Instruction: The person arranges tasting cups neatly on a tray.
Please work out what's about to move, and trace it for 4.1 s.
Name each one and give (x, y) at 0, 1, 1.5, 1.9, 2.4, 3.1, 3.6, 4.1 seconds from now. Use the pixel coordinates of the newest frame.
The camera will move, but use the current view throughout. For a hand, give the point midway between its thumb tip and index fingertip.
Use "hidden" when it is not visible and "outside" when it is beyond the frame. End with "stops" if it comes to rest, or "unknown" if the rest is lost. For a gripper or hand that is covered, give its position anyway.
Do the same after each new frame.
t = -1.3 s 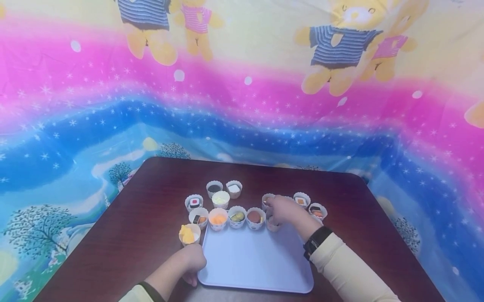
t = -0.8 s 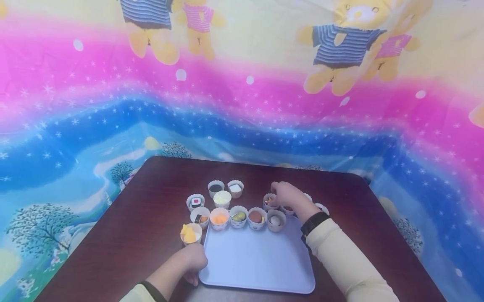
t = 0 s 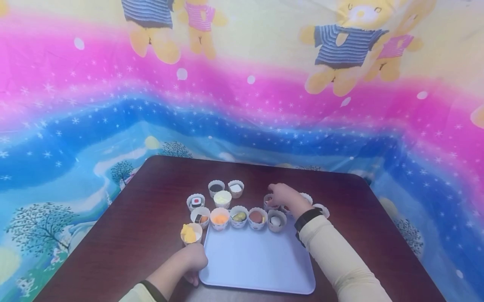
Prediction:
paper cup with brown star-shaped food: (271, 202) (270, 203) (269, 202) (270, 200) (271, 198) (291, 207) (294, 214) (294, 224)
right hand: (267, 196) (265, 203) (266, 204) (267, 201) (270, 200) (290, 209) (293, 215) (289, 222)

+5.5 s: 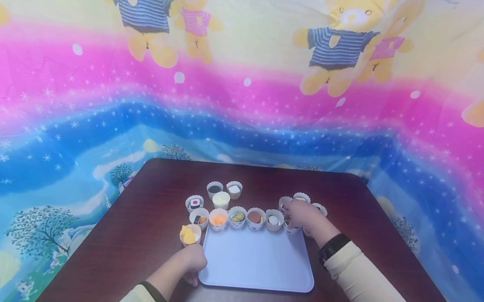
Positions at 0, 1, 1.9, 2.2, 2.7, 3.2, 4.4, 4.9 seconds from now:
paper cup with red-topped sushi: (285, 202) (285, 202) (285, 202) (283, 204) (283, 204) (282, 203) (276, 200) (266, 201)
right hand: (286, 219) (285, 195) (281, 203) (281, 206) (284, 210) (284, 210) (277, 200) (269, 201)

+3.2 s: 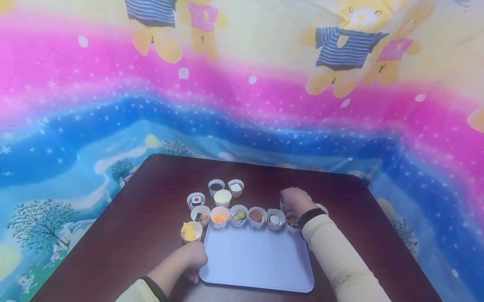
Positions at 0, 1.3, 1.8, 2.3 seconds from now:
paper cup with red-topped sushi: (285, 203) (280, 199) (271, 199) (263, 199)
left hand: (201, 268) (200, 256) (198, 257) (197, 260)
right hand: (286, 209) (280, 200) (271, 201) (262, 202)

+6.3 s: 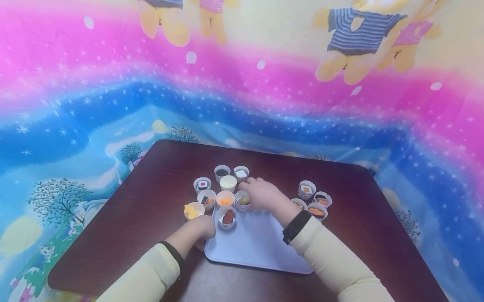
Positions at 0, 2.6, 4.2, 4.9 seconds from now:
paper cup with square orange-centered sushi: (306, 190) (303, 191) (304, 185) (291, 181)
right hand: (242, 200) (301, 186) (301, 180) (288, 181)

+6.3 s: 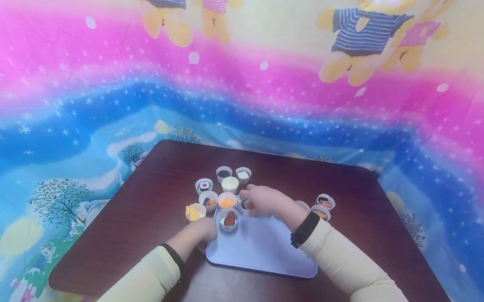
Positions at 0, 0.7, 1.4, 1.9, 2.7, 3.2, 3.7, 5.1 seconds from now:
paper cup with square orange-centered sushi: (249, 206) (247, 215) stops
right hand: (247, 210) (244, 217) (243, 219) (243, 219) (267, 196) (307, 186) (323, 186) unknown

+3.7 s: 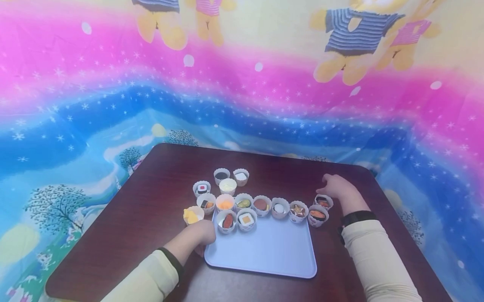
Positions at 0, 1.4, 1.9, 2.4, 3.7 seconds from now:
paper cup with seaweed-banded salmon sushi: (323, 202) hidden hidden hidden (293, 195)

